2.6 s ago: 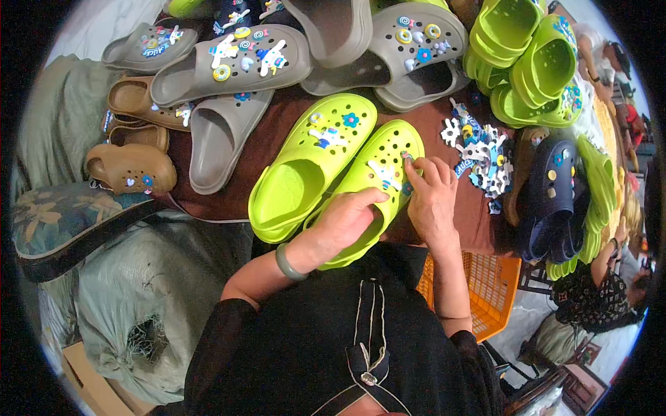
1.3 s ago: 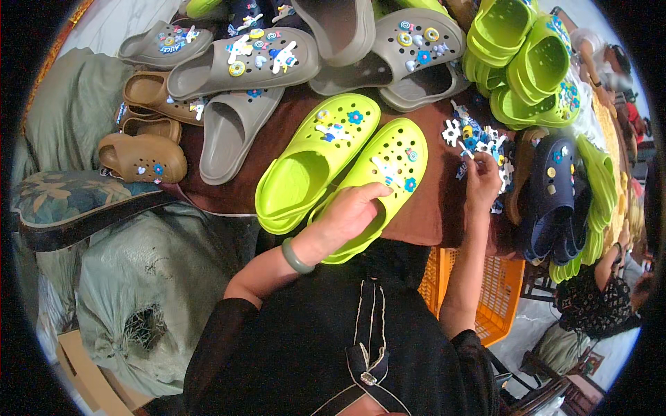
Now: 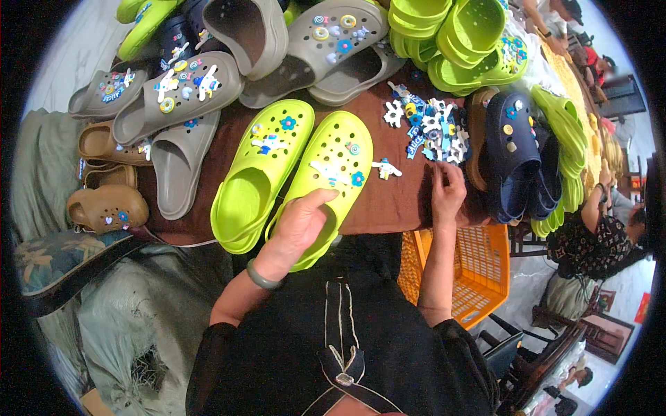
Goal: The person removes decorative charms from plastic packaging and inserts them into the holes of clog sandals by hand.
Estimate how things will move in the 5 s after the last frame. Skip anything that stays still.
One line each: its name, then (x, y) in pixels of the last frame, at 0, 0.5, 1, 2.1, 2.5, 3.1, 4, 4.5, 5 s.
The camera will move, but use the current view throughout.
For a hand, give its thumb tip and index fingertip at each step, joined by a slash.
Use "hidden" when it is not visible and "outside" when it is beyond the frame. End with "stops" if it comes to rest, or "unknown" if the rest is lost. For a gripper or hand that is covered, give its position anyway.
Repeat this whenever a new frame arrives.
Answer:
blue Alice lettering charm: hidden (445, 143) (415, 175) (357, 156) (341, 146) (332, 153) (334, 152) stops
right hand: (436, 167)/(437, 162) (439, 161)/(441, 155) (424, 168)/(429, 160) (369, 168)/(367, 155) (358, 159)/(357, 146) (356, 173)/(348, 153) (355, 179)/(344, 158) (367, 176)/(372, 165) (428, 161)/(432, 160)

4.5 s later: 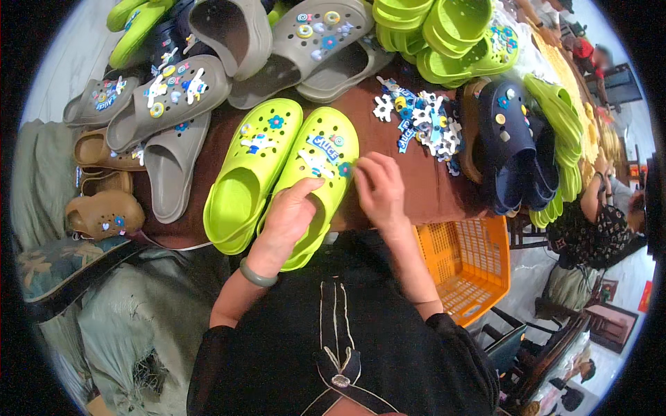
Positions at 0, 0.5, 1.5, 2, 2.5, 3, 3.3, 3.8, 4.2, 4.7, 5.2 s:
small pale heart charm: hidden hidden hidden hidden (417, 157) (392, 163) (353, 159) (349, 157) (349, 156) (346, 123) (327, 120)
left hand: (319, 180)/(323, 161) (318, 182)/(318, 159) (318, 187)/(319, 159) (318, 186)/(320, 160) (324, 187)/(329, 164) (325, 187)/(332, 167) (325, 187)/(332, 169) (327, 188)/(333, 168) (325, 192)/(333, 162) (328, 191)/(335, 164) (331, 189)/(338, 172)
right hand: (359, 171)/(363, 160) (421, 154)/(426, 154) (443, 167)/(451, 154) (424, 168)/(430, 157) (419, 159)/(422, 152) (391, 167)/(391, 159) (355, 164)/(357, 154) (354, 163)/(355, 153) (352, 163)/(356, 152) (348, 131)/(353, 122) (334, 123)/(336, 112)

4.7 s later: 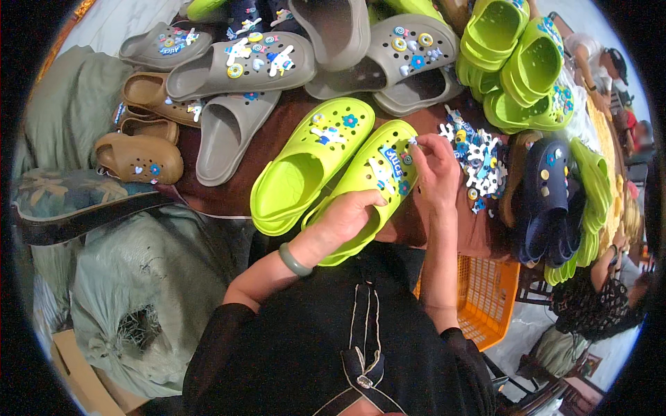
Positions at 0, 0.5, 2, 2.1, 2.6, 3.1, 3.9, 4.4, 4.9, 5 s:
small pale heart charm: (412, 141) (394, 133) hidden hidden hidden hidden hidden (391, 129) stops
left hand: (380, 200)/(391, 176) (385, 199)/(394, 185) (378, 194)/(388, 179) (380, 192)/(388, 177) (378, 188)/(387, 170) (379, 175)/(387, 161) (379, 185)/(387, 167) (391, 181)/(398, 167) (393, 189)/(397, 174) (392, 188)/(395, 173)
right hand: (413, 150)/(419, 143) (401, 138)/(406, 129) (395, 146)/(397, 139) (394, 144)/(396, 137) (394, 141)/(393, 133) (386, 142)/(387, 130) (386, 148)/(388, 135) (402, 144)/(398, 130) stops

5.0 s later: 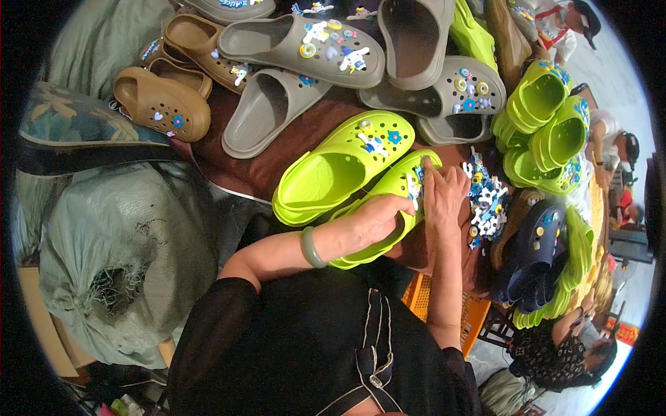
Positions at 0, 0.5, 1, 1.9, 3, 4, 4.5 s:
lime green clog: (387, 206) (383, 204) (383, 200) (384, 201) (386, 200) (366, 180) (390, 206)
round yellow charm: hidden hidden hidden (465, 230) (456, 194) (449, 187) (445, 184)
left hand: (413, 209)/(418, 196) (407, 204)/(415, 200) (400, 207)/(410, 196) (402, 211)/(415, 192) (404, 211)/(415, 196) (382, 179)/(395, 173) (410, 214)/(420, 206)
right hand: (430, 173)/(429, 159) (423, 172)/(427, 158) (454, 207)/(458, 203) (462, 234)/(474, 228) (458, 199)/(456, 191) (416, 175)/(421, 175) (444, 190)/(447, 186)

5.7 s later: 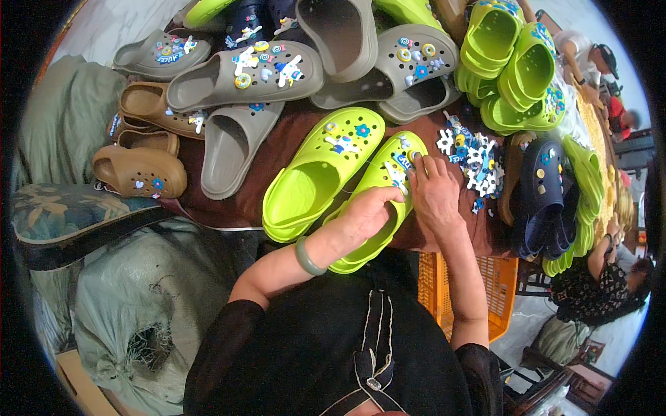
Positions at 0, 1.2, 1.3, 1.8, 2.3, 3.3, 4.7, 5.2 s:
round yellow charm: (415, 156) (415, 153) (420, 151) (346, 122) (354, 121) (366, 132) (368, 133) (390, 125)
left hand: (402, 198)/(404, 184) (390, 198)/(401, 188) (368, 208)/(383, 193) (333, 143)/(347, 134) (349, 159)/(352, 144) (356, 174)/(359, 157) (355, 162)/(360, 142) (366, 167)/(372, 149)
right hand: (410, 173)/(417, 156) (418, 159)/(422, 148) (418, 157)/(423, 145) (356, 125)/(352, 114) (364, 121)/(364, 111) (367, 132)/(377, 108) (377, 138)/(375, 126) (404, 126)/(397, 117)

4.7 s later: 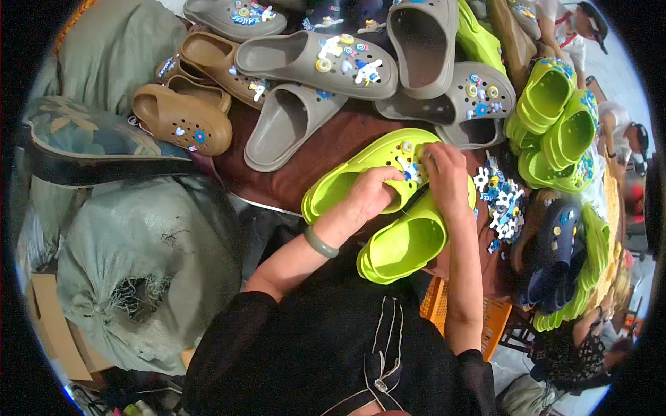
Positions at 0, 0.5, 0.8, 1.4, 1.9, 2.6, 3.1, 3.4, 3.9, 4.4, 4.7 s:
left hand: (401, 175)/(409, 158) (411, 182)/(419, 168) (409, 181)/(417, 167) (411, 181)/(419, 172) (407, 196)/(416, 191) (402, 195)/(413, 189) (402, 172)/(410, 158) (399, 173)/(409, 155) (398, 160)/(411, 153) (381, 151)/(396, 160) (393, 213)/(383, 184)
right hand: (425, 159)/(426, 147) (452, 155)/(447, 144) (436, 161)/(435, 150) (438, 162)/(437, 148) (438, 165)/(433, 155) (435, 163)/(429, 151) (424, 156)/(426, 146) (423, 148)/(427, 133) (424, 152)/(434, 134) (446, 231)/(456, 216) (431, 223)/(445, 206)

